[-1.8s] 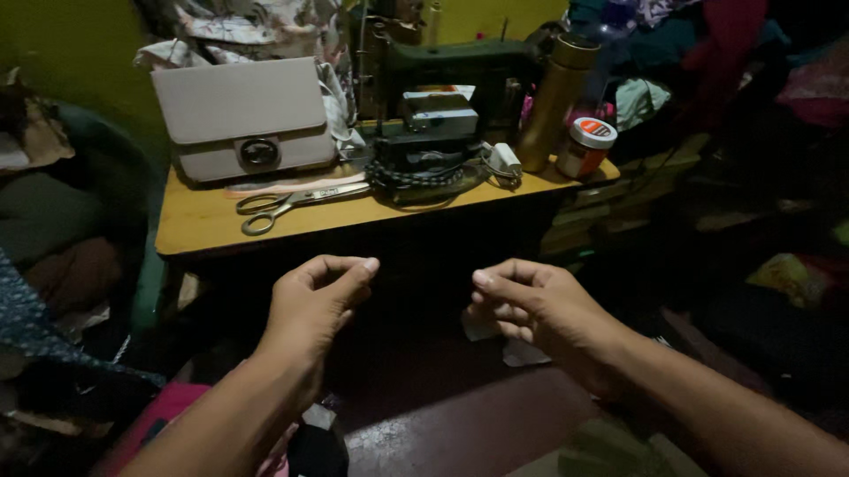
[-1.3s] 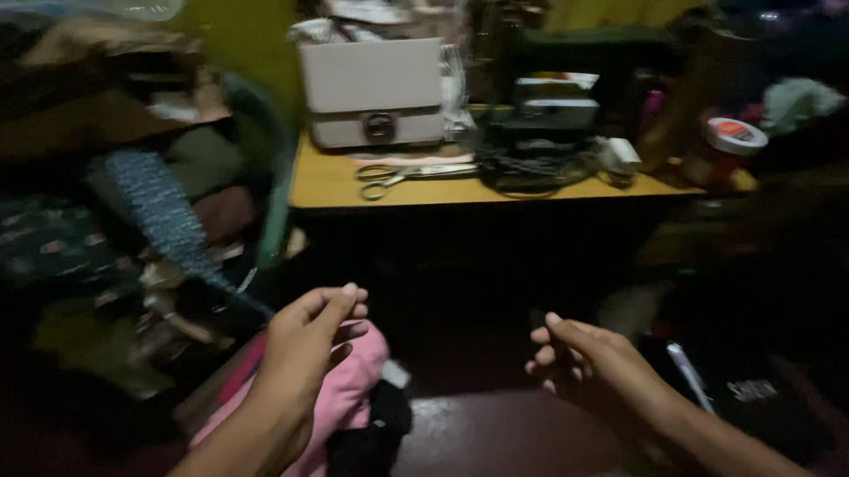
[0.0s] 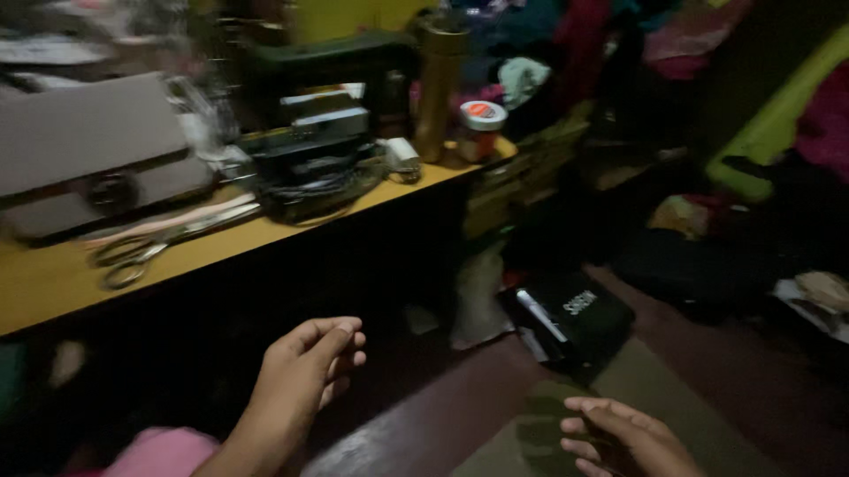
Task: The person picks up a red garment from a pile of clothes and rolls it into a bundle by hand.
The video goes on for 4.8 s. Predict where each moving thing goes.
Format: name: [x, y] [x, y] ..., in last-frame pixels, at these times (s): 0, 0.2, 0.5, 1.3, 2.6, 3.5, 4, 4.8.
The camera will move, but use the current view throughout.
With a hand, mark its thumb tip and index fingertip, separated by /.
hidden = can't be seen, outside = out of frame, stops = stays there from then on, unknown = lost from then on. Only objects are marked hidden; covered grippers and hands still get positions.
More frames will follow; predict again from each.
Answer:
dark red shirt: [580, 46] [580, 46] [580, 46] [580, 46] outside outside [709, 28] [727, 46]
lavender strappy top: [497, 5] [497, 5] [497, 5] [497, 5] outside outside outside outside
left hand: [345, 323]/[357, 328] [438, 281]/[446, 289] [500, 235]/[505, 246] [552, 46]/[556, 50] [580, 4]/outside outside outside [602, 44]/[614, 43]
right hand: [591, 405]/[571, 409] [658, 378]/[633, 379] [665, 335]/[643, 337] [651, 43]/[635, 49] outside outside outside outside

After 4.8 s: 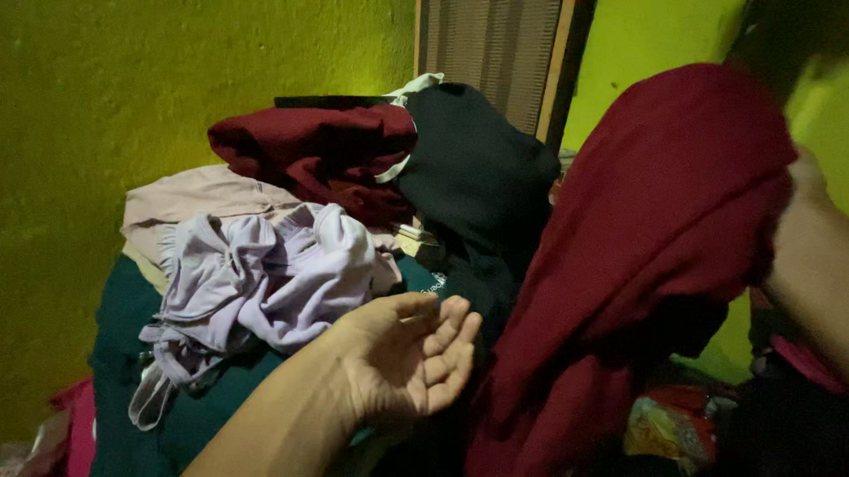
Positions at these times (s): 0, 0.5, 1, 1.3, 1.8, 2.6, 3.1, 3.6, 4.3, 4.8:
dark red shirt: [643, 258] [644, 285] outside outside hidden hidden hidden hidden hidden hidden
left hand: [434, 302]/[453, 306] [495, 383]/[464, 372] [320, 460]/[368, 474] outside unknown
right hand: [721, 137]/[714, 129] [687, 351]/[682, 342] [687, 434]/[679, 424] outside outside unknown

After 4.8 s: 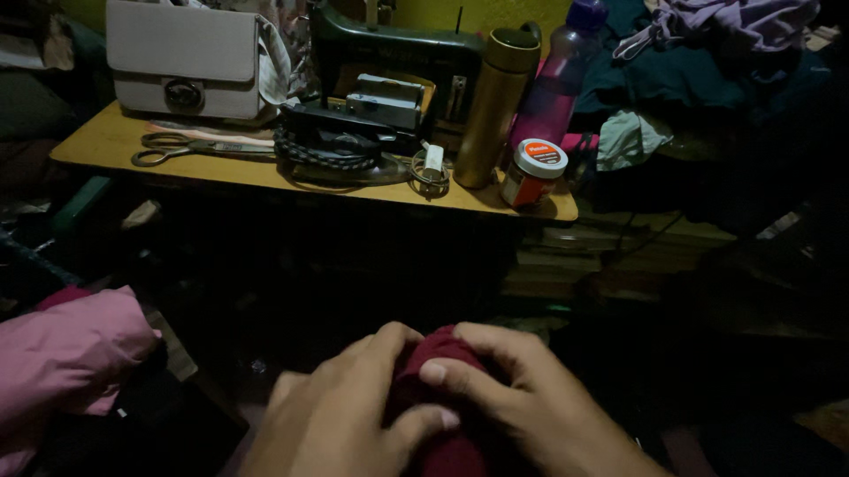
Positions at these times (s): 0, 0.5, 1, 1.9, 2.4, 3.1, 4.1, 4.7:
dark red shirt: [444, 397] [427, 394] [402, 363] [410, 322] [396, 326] [399, 330] [428, 325] [425, 300]
left hand: [439, 415]/[412, 356] [325, 360]/[362, 329] [213, 362]/[249, 347] [279, 289]/[290, 286] [223, 316]/[214, 304] [229, 271]/[254, 263] [307, 224]/[305, 238] [404, 205]/[409, 200]
right hand: [432, 373]/[424, 379] [529, 385]/[493, 349] [547, 301]/[510, 279] [580, 255]/[543, 235] [576, 328]/[546, 295] [569, 259]/[552, 242] [570, 231]/[565, 248] [479, 208]/[476, 217]

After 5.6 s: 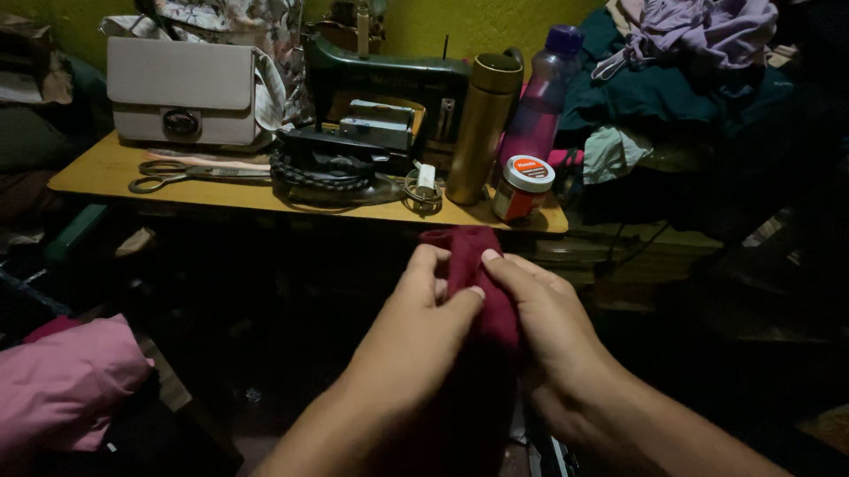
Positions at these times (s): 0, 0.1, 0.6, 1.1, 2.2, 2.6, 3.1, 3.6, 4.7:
dark red shirt: [480, 338] [484, 346] [472, 338] [444, 339] [443, 322] [430, 317] [452, 325] [453, 338] [546, 406]
left hand: [479, 289]/[474, 263] [479, 303]/[476, 273] [425, 320]/[385, 256] [474, 241]/[496, 232] [380, 228]/[372, 282] [365, 249]/[345, 278] [355, 294]/[362, 290] [389, 294]/[404, 314] [495, 388]/[494, 381]
right hand: [490, 257]/[467, 266] [490, 255]/[457, 265] [504, 273]/[471, 267] [520, 279]/[498, 266] [545, 280]/[519, 240] [537, 274]/[509, 249] [553, 229]/[531, 235] [528, 268]/[529, 265] [576, 375]/[535, 340]

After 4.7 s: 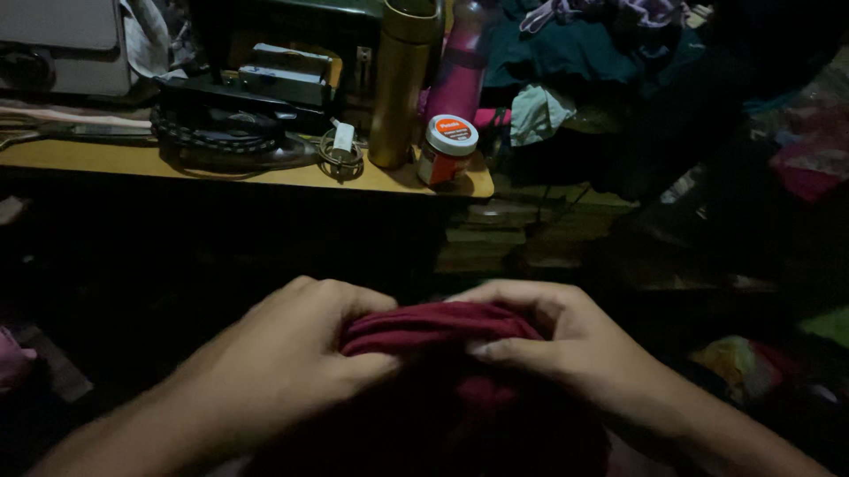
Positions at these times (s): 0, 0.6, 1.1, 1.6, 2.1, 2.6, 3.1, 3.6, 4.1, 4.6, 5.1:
dark red shirt: [444, 384] [539, 305] [561, 254] [589, 231] [621, 288] [595, 297] [600, 290] [629, 248] [608, 238] [613, 275] [559, 283]
left hand: [390, 369]/[394, 360] [538, 318]/[522, 296] [575, 258]/[547, 276] [588, 208]/[576, 250] [586, 191]/[576, 240] [644, 268]/[632, 277] [596, 174]/[589, 216] [624, 151]/[619, 178] [671, 303]/[599, 247] [615, 249]/[609, 289] [536, 247]/[552, 297]
right hand: [474, 351]/[436, 314] [565, 316]/[539, 290] [570, 257]/[543, 236] [595, 240]/[576, 215] [604, 256]/[578, 228] [618, 222]/[593, 227] [617, 234]/[599, 210] [660, 278]/[598, 230] [622, 197]/[593, 176] [611, 183]/[591, 203] [608, 233]/[584, 242]

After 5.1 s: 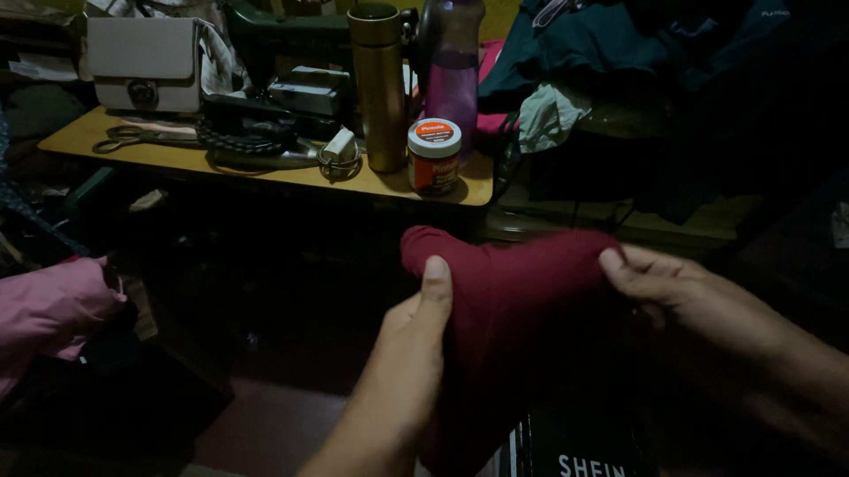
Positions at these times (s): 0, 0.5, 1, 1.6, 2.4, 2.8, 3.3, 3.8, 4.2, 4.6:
dark red shirt: [511, 311] [546, 290] [497, 329] [488, 312] [474, 294] [484, 258] [477, 284] [463, 316] [425, 319] [414, 299]
left hand: [433, 260]/[469, 323] [451, 218]/[450, 296] [448, 253]/[456, 328] [431, 227]/[419, 302] [410, 199]/[451, 261] [478, 255]/[482, 258] [428, 201]/[463, 238] [420, 224]/[450, 237] [380, 288]/[329, 209] [386, 372]/[382, 266]
right hand: [609, 264]/[591, 272] [626, 214]/[614, 242] [549, 296]/[544, 306] [550, 247]/[558, 262] [546, 224]/[497, 259] [568, 201]/[529, 168] [556, 244]/[536, 183] [513, 269]/[482, 257] [469, 317]/[476, 264] [459, 352]/[467, 231]

